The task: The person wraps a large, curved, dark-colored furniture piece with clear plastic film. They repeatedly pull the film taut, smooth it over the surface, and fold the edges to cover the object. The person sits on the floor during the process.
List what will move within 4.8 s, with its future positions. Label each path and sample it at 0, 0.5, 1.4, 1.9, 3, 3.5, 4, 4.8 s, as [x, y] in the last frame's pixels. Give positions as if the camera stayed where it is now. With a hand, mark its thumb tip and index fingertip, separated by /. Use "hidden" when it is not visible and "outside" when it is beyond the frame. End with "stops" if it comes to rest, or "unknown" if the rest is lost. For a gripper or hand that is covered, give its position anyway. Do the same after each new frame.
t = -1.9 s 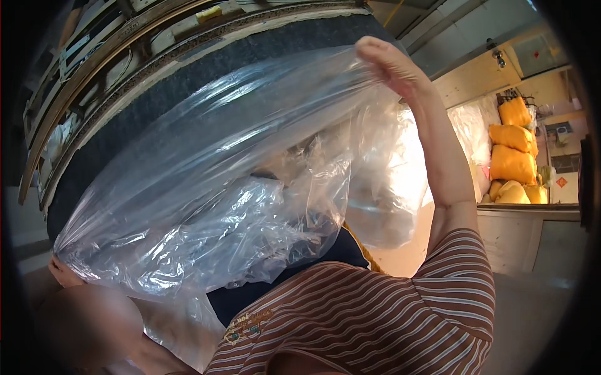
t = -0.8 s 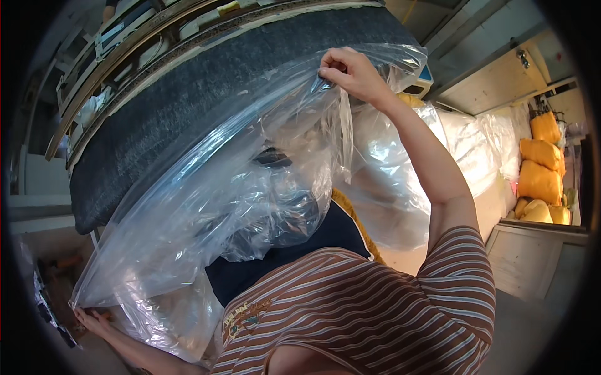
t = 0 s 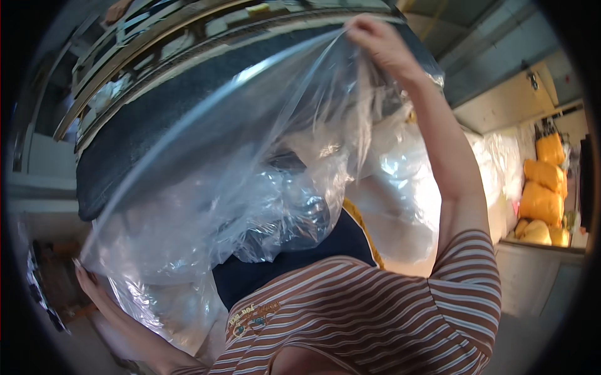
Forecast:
clear plastic sheet: [239, 159] [221, 148] [204, 137] [240, 138] [248, 151] [231, 165] [255, 150] [260, 130]
left hand: [80, 262]/[79, 258] [86, 144]/[87, 145] [76, 150]/[77, 152] [58, 196]/[57, 198] [120, 136]/[121, 139] [125, 121]/[124, 126] [121, 125]/[120, 132] [121, 140]/[122, 142]
right hand: [352, 34]/[352, 31] [382, 14]/[384, 15] [386, 4]/[383, 10] [392, 54]/[396, 50] [364, 50]/[370, 33] [291, 160]/[301, 154] [418, 75]/[398, 72] [395, 63]/[401, 54]

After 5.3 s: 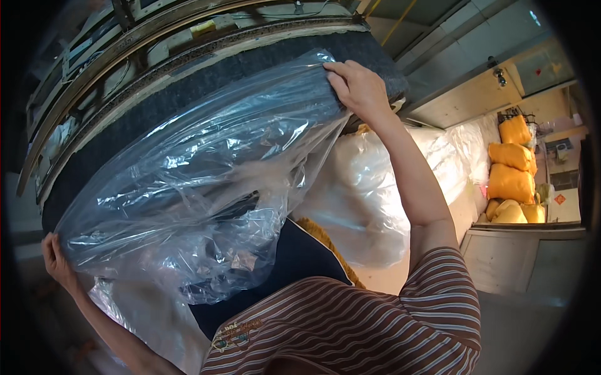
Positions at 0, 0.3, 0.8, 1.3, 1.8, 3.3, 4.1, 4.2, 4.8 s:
clear plastic sheet: [211, 183] [223, 191] [185, 182] [188, 167] [176, 170] [267, 207] [196, 234] [179, 267] [208, 330]
left hand: [55, 237]/[56, 235] [82, 293]/[80, 290] [42, 209]/[45, 206] [57, 156]/[58, 161] [53, 172]/[57, 182] [170, 228]/[165, 224] [141, 310]/[134, 306] [145, 359]/[138, 355] unknown
right hand: [335, 75]/[332, 62] [323, 58]/[329, 55] [315, 14]/[321, 13] [309, 19]/[315, 20] [326, 12]/[333, 21] [361, 55]/[368, 54] [342, 59]/[348, 56] stops

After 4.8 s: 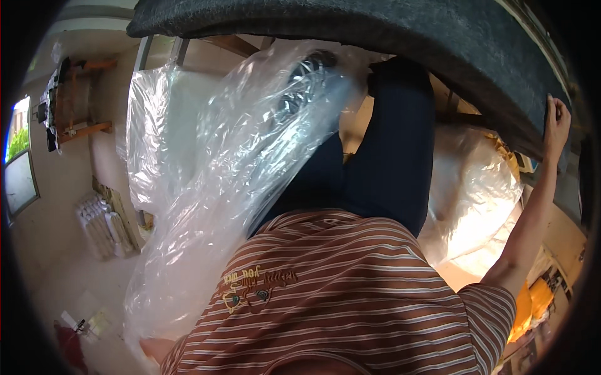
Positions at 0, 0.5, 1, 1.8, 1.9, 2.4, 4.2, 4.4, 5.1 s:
clear plastic sheet: [230, 178] [249, 129] [253, 146] hidden hidden hidden hidden hidden [183, 128]
clear plastic sheet: hidden hidden hidden hidden hidden [440, 179] [427, 114] [377, 75] [377, 58]
left hand: [124, 285]/[120, 285] [253, 84]/[245, 63] [250, 136]/[251, 138] [215, 144]/[215, 147] [200, 94]/[202, 95] outside outside outside outside
right hand: [548, 97]/[551, 100] [552, 96]/[554, 103] [559, 111]/[562, 117] [547, 179]/[543, 176] [518, 190]/[514, 188] [477, 171]/[472, 180] [562, 107]/[567, 104] [572, 138]/[573, 136] [563, 118]/[563, 113]

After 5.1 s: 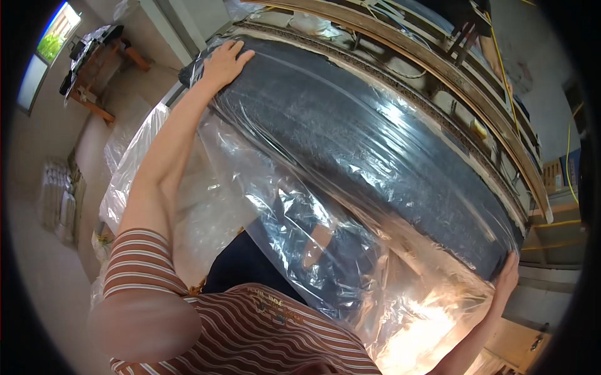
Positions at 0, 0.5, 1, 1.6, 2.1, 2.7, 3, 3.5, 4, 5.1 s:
clear plastic sheet: [357, 197] [357, 187] [360, 191] [378, 173] [344, 159] stops
clear plastic sheet: hidden hidden [149, 173] [149, 170] [142, 189] [168, 215] [189, 263] [428, 316] [404, 319] [329, 222]
left hand: [251, 53]/[240, 43] [252, 46]/[238, 36] [180, 121]/[177, 128] [160, 166]/[163, 166] [204, 224]/[203, 220] [194, 228]/[197, 222] outside [419, 226]/[425, 212] [454, 193]/[447, 193] [191, 97]/[192, 97]
right hand: [511, 255]/[515, 250] [525, 239]/[529, 240] [471, 201]/[475, 181] [485, 193]/[490, 176] [226, 175]/[230, 154] [195, 230]/[197, 205] [224, 265]/[231, 228] outside [477, 361]/outside [498, 269]/[495, 276]

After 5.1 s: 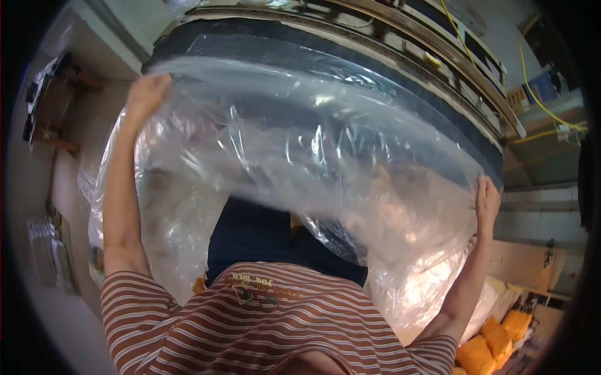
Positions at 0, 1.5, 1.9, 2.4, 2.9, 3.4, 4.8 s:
clear plastic sheet: [329, 122] [329, 122] [329, 122] [362, 156] [353, 167] [353, 141] [353, 139]
clear plastic sheet: [310, 159] [274, 157] [278, 164] [364, 190] [362, 190] [360, 157] [357, 143]
left hand: [147, 84]/[147, 85] [188, 46]/[181, 49] [194, 40]/[191, 40] [173, 39]/[170, 37] [116, 64]/[116, 61] [114, 44]/[121, 44] [172, 13]/[174, 15]
right hand: [481, 178]/[480, 185] [480, 211]/[479, 205] [469, 236]/[466, 236] [494, 181]/[491, 181] [480, 164]/[481, 165] [527, 134]/[525, 131] [493, 124]/[491, 129]

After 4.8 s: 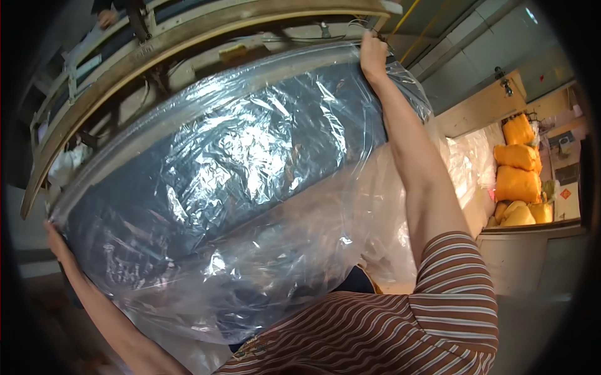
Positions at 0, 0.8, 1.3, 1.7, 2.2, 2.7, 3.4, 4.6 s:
clear plastic sheet: [249, 197] [331, 269] [308, 294] [288, 302] [342, 234] [276, 215] [201, 265] [288, 242]
left hand: [48, 227]/[50, 224] [337, 155]/[331, 136] unknown
right hand: [357, 36]/[360, 41] [394, 183]/[394, 176] [389, 172]/[385, 163] [440, 215]/[441, 209] [492, 70]/[493, 59] [397, 74]/[394, 64] [121, 236]/[120, 221] [493, 92]/[501, 77]

